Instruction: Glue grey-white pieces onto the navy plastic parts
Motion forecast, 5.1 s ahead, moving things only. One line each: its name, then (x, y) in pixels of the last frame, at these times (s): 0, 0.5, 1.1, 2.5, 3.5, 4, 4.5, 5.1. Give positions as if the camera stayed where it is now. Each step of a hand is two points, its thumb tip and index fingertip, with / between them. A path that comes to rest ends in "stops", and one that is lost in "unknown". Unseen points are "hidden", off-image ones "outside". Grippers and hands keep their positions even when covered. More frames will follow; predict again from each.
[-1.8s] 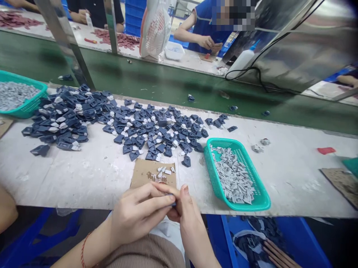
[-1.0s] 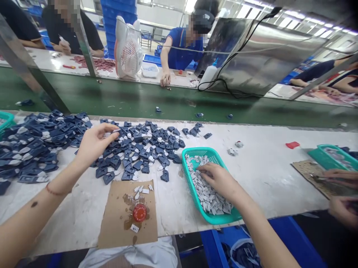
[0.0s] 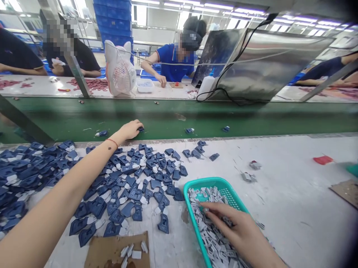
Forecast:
navy plastic part with white tip: (140, 129) (84, 183) outside outside outside outside outside outside
small grey-white piece: hidden (197, 239) outside outside outside outside outside outside
left hand: (144, 132)/(144, 128) (121, 145)/(120, 151) outside outside outside outside outside outside
right hand: (206, 210)/(199, 206) (194, 233)/(199, 242) outside outside outside outside outside outside

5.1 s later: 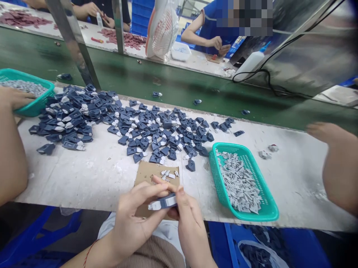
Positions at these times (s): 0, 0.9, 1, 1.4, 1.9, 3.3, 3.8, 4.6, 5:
navy plastic part with white tip: (162, 203) (144, 97) (137, 87) hidden hidden hidden hidden hidden hidden
navy plastic part with white tip: hidden hidden hidden hidden (149, 105) (165, 185) (154, 206) (146, 193) (151, 190)
small grey-white piece: hidden hidden hidden hidden hidden (185, 186) (171, 201) (173, 195) (170, 195)
left hand: (165, 203)/(172, 191) (144, 96)/(143, 97) (139, 86)/(136, 87) (141, 88)/(139, 86) (154, 106)/(153, 106) (189, 188)/(182, 193) (166, 204)/(166, 199) (153, 198)/(150, 189) (153, 188)/(145, 189)
right hand: (177, 184)/(155, 180) (241, 168)/(225, 163) (252, 171)/(241, 167) (239, 165)/(233, 163) (238, 168)/(229, 169) (189, 190)/(183, 190) (175, 199)/(173, 203) (173, 191)/(177, 202) (173, 191)/(176, 200)

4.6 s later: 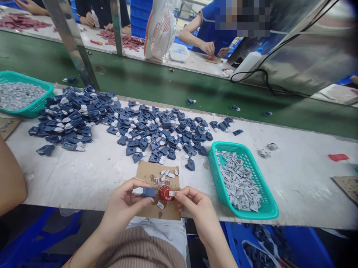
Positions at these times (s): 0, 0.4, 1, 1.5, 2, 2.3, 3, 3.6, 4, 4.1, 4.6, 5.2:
navy plastic part with white tip: (145, 192) (149, 189) (155, 194) (156, 189) (155, 190) (159, 192) (160, 177) (120, 89) (110, 88) (110, 88) (110, 88) hidden
small grey-white piece: (172, 194) (170, 194) (160, 198) (158, 196) (160, 194) (162, 197) (168, 181) hidden hidden hidden hidden hidden
navy plastic part with white tip: (191, 101) (191, 101) (191, 101) (191, 101) (191, 101) (191, 101) (191, 101) (191, 101) (202, 73) (205, 70) (203, 87) (142, 181)
small grey-white piece: hidden hidden hidden hidden hidden hidden hidden hidden hidden hidden (216, 172) (172, 194)
left hand: (152, 197)/(149, 189) (152, 187)/(144, 188) (158, 184)/(153, 188) (158, 185)/(153, 187) (160, 199)/(160, 184) (160, 198)/(163, 185) (168, 181)/(171, 174) (137, 80)/(134, 79) (149, 93)/(147, 91) (150, 91)/(148, 91) (146, 106)/(151, 102) (144, 184)/(147, 176)
right hand: (172, 190)/(176, 201) (172, 190)/(175, 200) (164, 198)/(166, 205) (161, 195)/(163, 204) (165, 193)/(166, 200) (165, 193)/(162, 184) (173, 176)/(166, 174) (252, 175)/(242, 171) (233, 169)/(227, 170) (232, 168)/(226, 170) (217, 173)/(214, 173) (173, 190)/(174, 193)

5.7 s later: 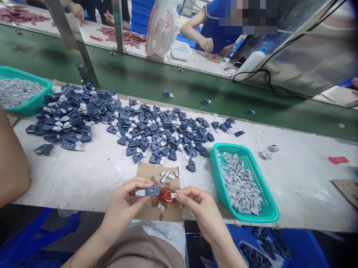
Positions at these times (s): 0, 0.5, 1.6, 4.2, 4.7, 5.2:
navy plastic part with white tip: (149, 191) (155, 197) (158, 205) (109, 76) hidden hidden
small grey-white piece: (173, 195) (167, 195) (167, 203) hidden hidden hidden
navy plastic part with white tip: (168, 94) (168, 94) (168, 94) (165, 89) (181, 95) (164, 170)
left hand: (150, 193)/(153, 188) (158, 196)/(162, 192) (163, 203)/(170, 197) (165, 94)/(162, 92) (176, 95)/(166, 96) (161, 163)/(161, 164)
right hand: (173, 193)/(175, 196) (169, 193)/(172, 195) (166, 187)/(154, 186) (244, 189)/(237, 180) (241, 179)/(231, 179) (243, 180)/(237, 186)

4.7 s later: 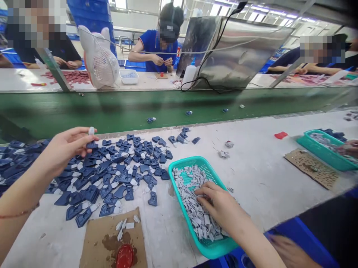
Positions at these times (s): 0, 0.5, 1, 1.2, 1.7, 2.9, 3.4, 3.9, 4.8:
navy plastic part with white tip: (92, 139) (55, 266) outside outside outside outside outside outside (8, 168)
small grey-white piece: hidden hidden (147, 255) (129, 257) (114, 264) outside outside outside hidden
left hand: (98, 135)/(96, 134) (86, 227)/(99, 220) (77, 264)/(87, 248) outside/(88, 259) outside/(86, 267) outside outside outside (67, 156)/(69, 155)
right hand: (200, 194)/(193, 196) (201, 194)/(199, 202) (147, 245)/(149, 243) (125, 257)/(132, 249) (111, 261)/(120, 262) outside outside outside/(71, 266) (148, 220)/(135, 203)

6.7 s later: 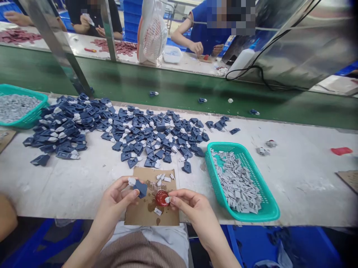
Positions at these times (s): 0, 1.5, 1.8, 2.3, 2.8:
navy plastic part with white tip: (139, 187) (148, 195) (147, 194) (150, 193) (154, 194)
small grey-white piece: (168, 199) (153, 200) (151, 199) (153, 197) (158, 199)
left hand: (141, 186)/(138, 180) (151, 189)/(143, 198) (151, 188)/(146, 192) (151, 193)/(157, 183) (155, 198)/(162, 181)
right hand: (169, 195)/(168, 195) (158, 200)/(155, 205) (157, 197)/(152, 202) (156, 194)/(151, 188) (161, 193)/(156, 191)

